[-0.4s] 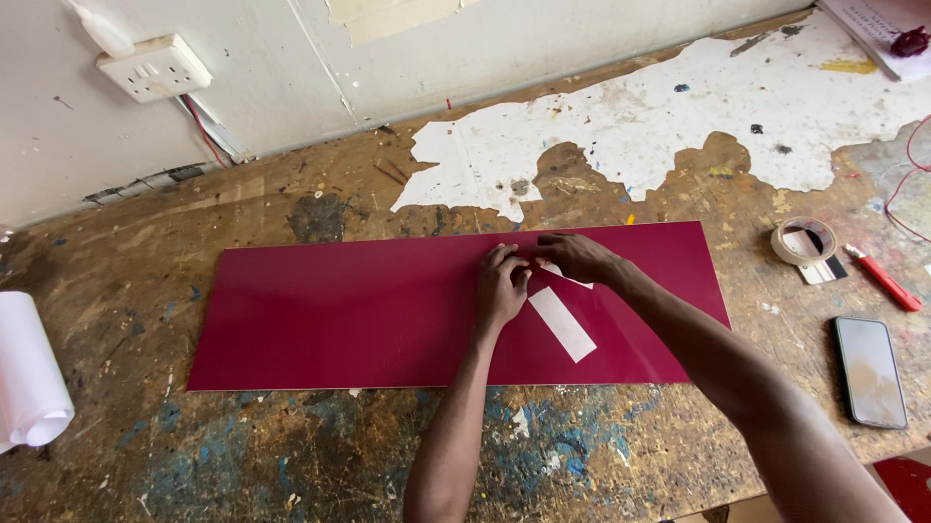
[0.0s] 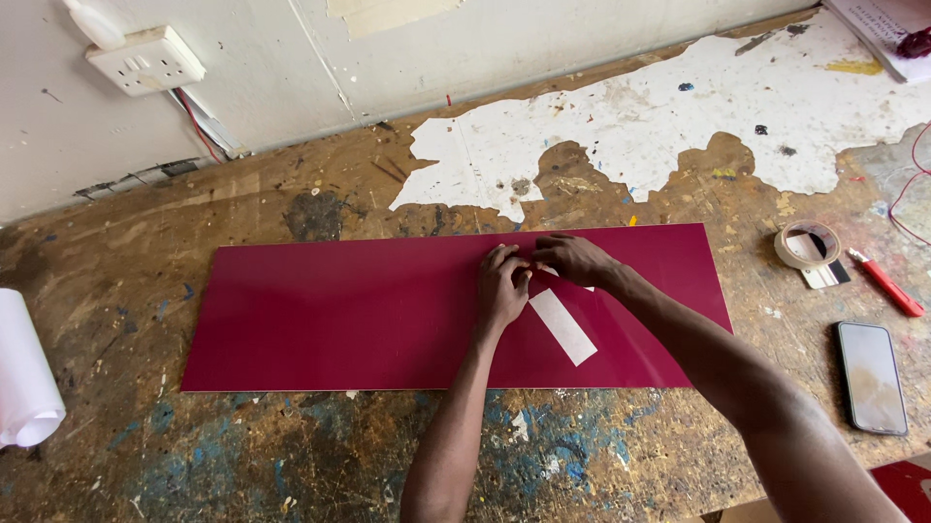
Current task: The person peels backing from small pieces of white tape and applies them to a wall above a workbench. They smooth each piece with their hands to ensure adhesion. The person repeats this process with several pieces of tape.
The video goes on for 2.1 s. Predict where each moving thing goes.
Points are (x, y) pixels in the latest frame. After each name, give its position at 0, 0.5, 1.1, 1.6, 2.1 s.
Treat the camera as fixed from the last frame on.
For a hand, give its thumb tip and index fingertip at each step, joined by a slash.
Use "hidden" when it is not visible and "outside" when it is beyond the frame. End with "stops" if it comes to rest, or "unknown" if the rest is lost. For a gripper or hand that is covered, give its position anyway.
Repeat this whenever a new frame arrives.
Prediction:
right hand: (539, 265)/(537, 267) (556, 262)/(545, 263) (541, 270)/(557, 268) (563, 262)/(566, 269) (575, 265)/(581, 272)

